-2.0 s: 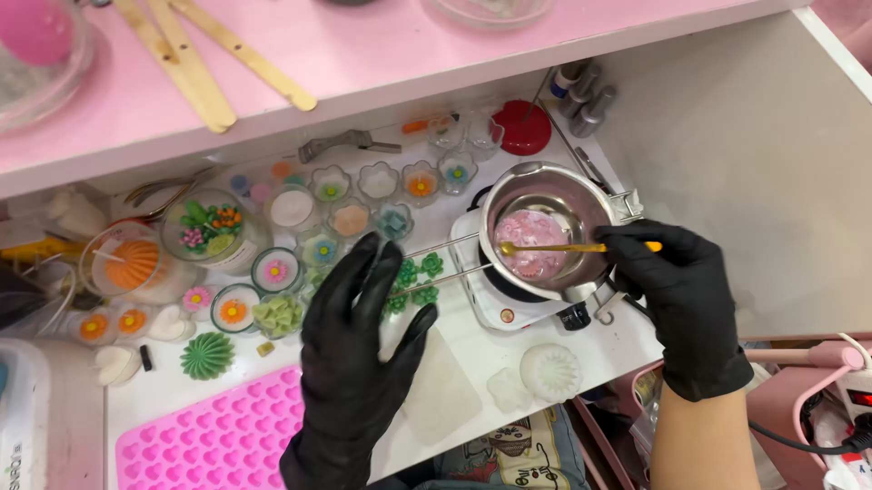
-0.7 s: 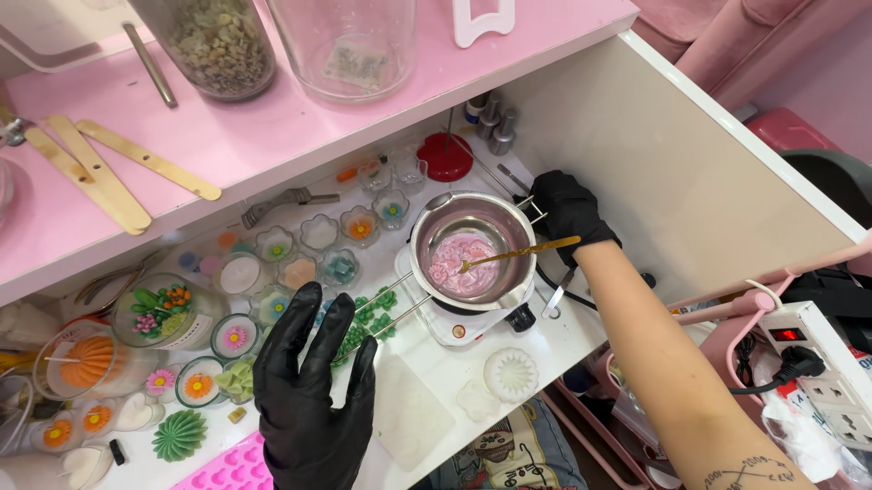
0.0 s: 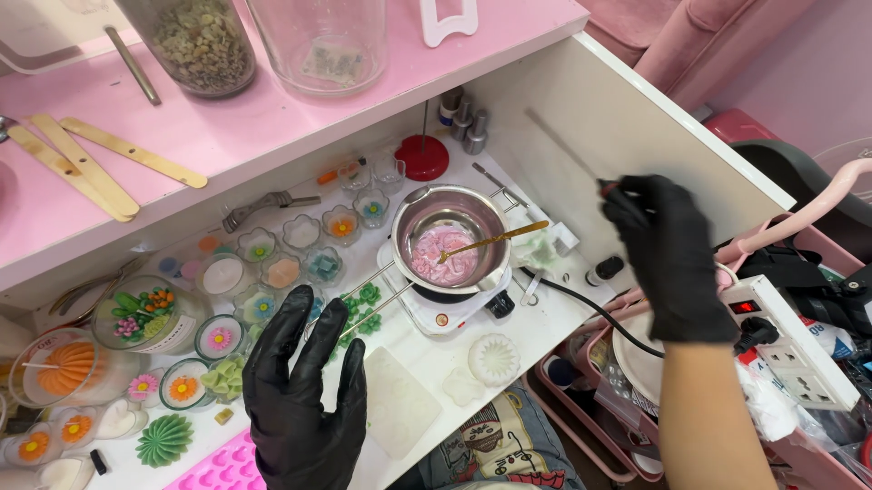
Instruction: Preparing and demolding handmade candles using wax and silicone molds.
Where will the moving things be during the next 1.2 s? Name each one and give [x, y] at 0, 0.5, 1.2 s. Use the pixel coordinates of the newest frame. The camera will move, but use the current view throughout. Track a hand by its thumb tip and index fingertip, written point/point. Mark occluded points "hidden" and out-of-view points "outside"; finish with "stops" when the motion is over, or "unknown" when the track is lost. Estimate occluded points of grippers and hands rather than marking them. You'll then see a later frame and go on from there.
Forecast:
digital probe thermometer: [627, 195] [496, 349] [410, 357]
left hand: [355, 351]/[338, 308] [498, 413]/[452, 306] [391, 356]/[364, 341]
right hand: [611, 208]/[628, 182] [554, 305]/[521, 319] [469, 331]/[422, 353]

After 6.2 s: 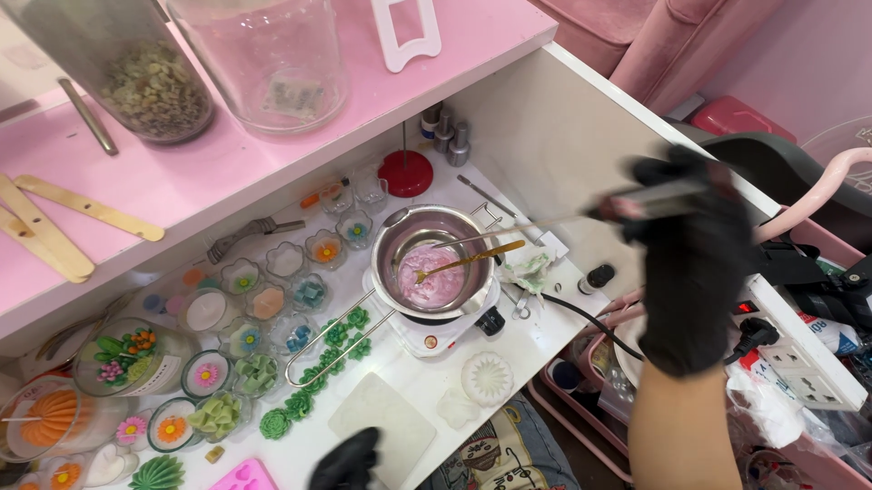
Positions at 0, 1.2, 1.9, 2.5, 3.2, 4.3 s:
digital probe thermometer: [654, 203] [764, 316] [682, 262] [526, 255] hidden hidden
left hand: [379, 439]/[391, 435] [546, 314]/[539, 272] outside/[427, 464] outside/[373, 484] outside/[375, 473] outside/[378, 469]
right hand: [683, 197]/[673, 165] [748, 310]/[760, 309] [647, 240]/[688, 231] [518, 254]/[514, 219] [485, 246]/[472, 242] [502, 239]/[487, 240]

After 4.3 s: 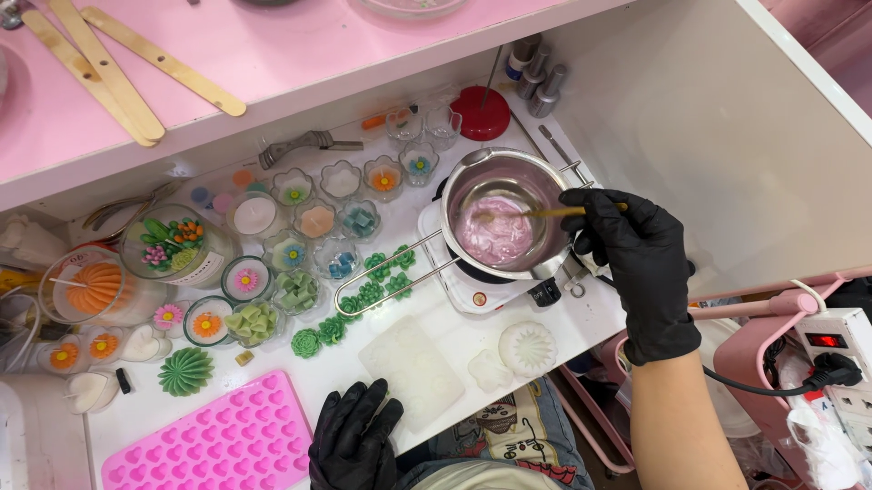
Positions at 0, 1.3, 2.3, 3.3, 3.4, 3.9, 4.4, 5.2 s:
left hand: [375, 434]/[395, 406] [382, 441]/[398, 413] [384, 432]/[399, 406] [432, 284]/[412, 217] [438, 287]/[425, 234] [443, 324]/[438, 286] [473, 332]/[464, 279] [475, 328]/[459, 269]
right hand: [596, 199]/[573, 198] [612, 205]/[588, 205] [547, 300]/[547, 296] [544, 301]/[549, 304] [545, 303]/[547, 306] [525, 307]/[550, 301] [536, 299]/[549, 301] [568, 200]/[548, 203]

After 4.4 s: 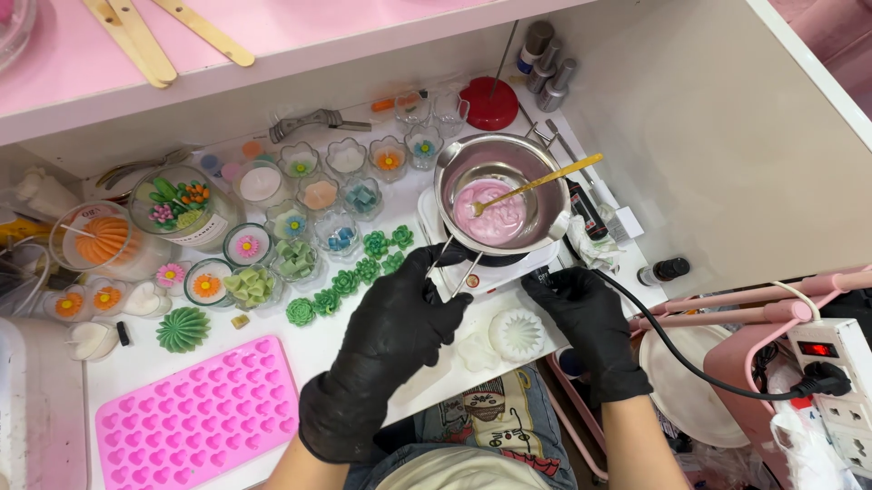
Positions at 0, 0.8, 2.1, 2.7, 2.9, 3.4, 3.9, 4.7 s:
stainless steel melting pot: [501, 193] [504, 198] [507, 201] [506, 202] [505, 202] [505, 201] [504, 205] [521, 257]
long gold stirring spoon: [538, 182] [538, 192] [565, 165] [562, 172] [552, 191] [547, 166] [551, 190] [605, 257]
left hand: [467, 303]/[463, 254] [469, 300]/[459, 245] [474, 304]/[462, 251] [473, 303]/[461, 251] [473, 304]/[462, 251] [474, 307]/[461, 254] [474, 309]/[461, 250] [476, 386]/[468, 336]
right hand: [535, 288]/[549, 291] [569, 183]/[549, 186] [588, 150]/[570, 162] [583, 159]/[569, 162] [581, 160]/[567, 167] [582, 143]/[564, 159] [575, 155]/[561, 170] [656, 247]/[637, 241]

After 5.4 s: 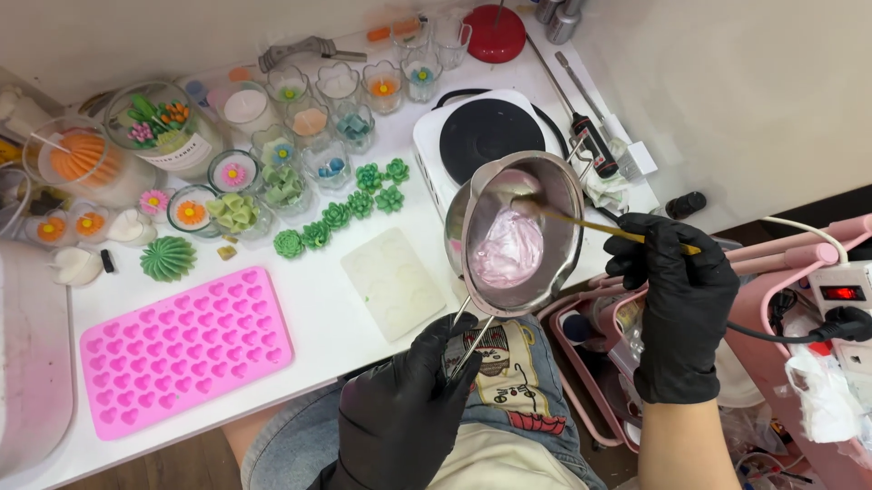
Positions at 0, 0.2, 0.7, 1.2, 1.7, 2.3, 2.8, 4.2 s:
stainless steel melting pot: [515, 233] [513, 245] [513, 255] [500, 239] [495, 231] [495, 235] [500, 233] [525, 225]
long gold stirring spoon: [606, 229] [595, 271] [602, 282] [576, 258] [580, 251] [590, 255] [590, 257] [597, 257]
left hand: [473, 369]/[457, 316] [474, 380]/[456, 328] [476, 389]/[456, 340] [462, 369]/[450, 325] [458, 362]/[446, 316] [449, 361]/[444, 312] [452, 355]/[449, 304] [429, 355]/[463, 296]
right hand: [657, 234]/[637, 226] [641, 259]/[619, 258] [648, 276]/[627, 267] [622, 257]/[605, 251] [633, 256]/[617, 246] [649, 267]/[638, 255] stops

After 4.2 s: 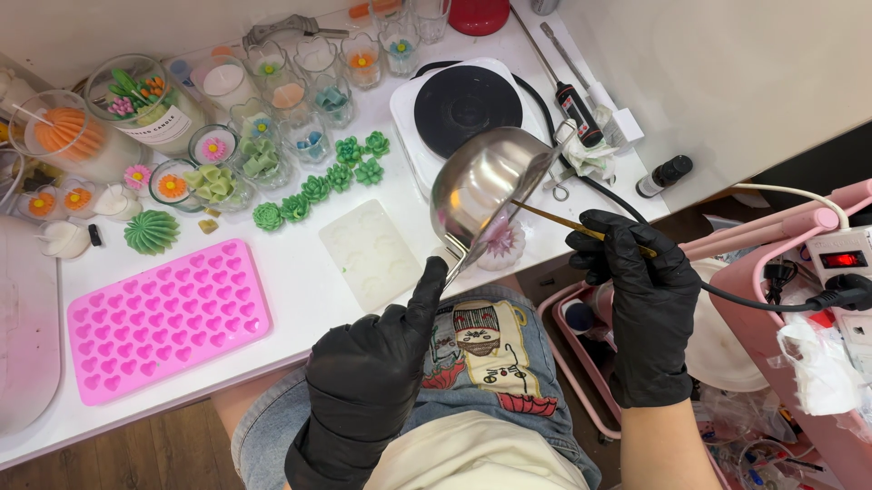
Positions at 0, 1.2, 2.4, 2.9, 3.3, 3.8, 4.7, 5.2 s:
stainless steel melting pot: [490, 188] [512, 211] [516, 200] [524, 200] [524, 192] [532, 206] [534, 220] [534, 220]
long gold stirring spoon: [572, 225] [602, 227] [578, 228] [573, 232] [578, 223] [598, 233] [613, 235] [602, 245]
left hand: [397, 323]/[427, 261] [399, 312]/[439, 262] [374, 302]/[437, 249] [380, 301]/[445, 250] [381, 301]/[446, 246] [380, 322]/[446, 269] [403, 337]/[435, 291] [399, 335]/[436, 287]
right hand: [622, 238]/[610, 225] [631, 231]/[617, 220] [606, 225]/[588, 221] [603, 233]/[586, 224] [614, 224]/[597, 219] [643, 241]/[626, 230] [662, 250]/[647, 234] [647, 251]/[629, 241]

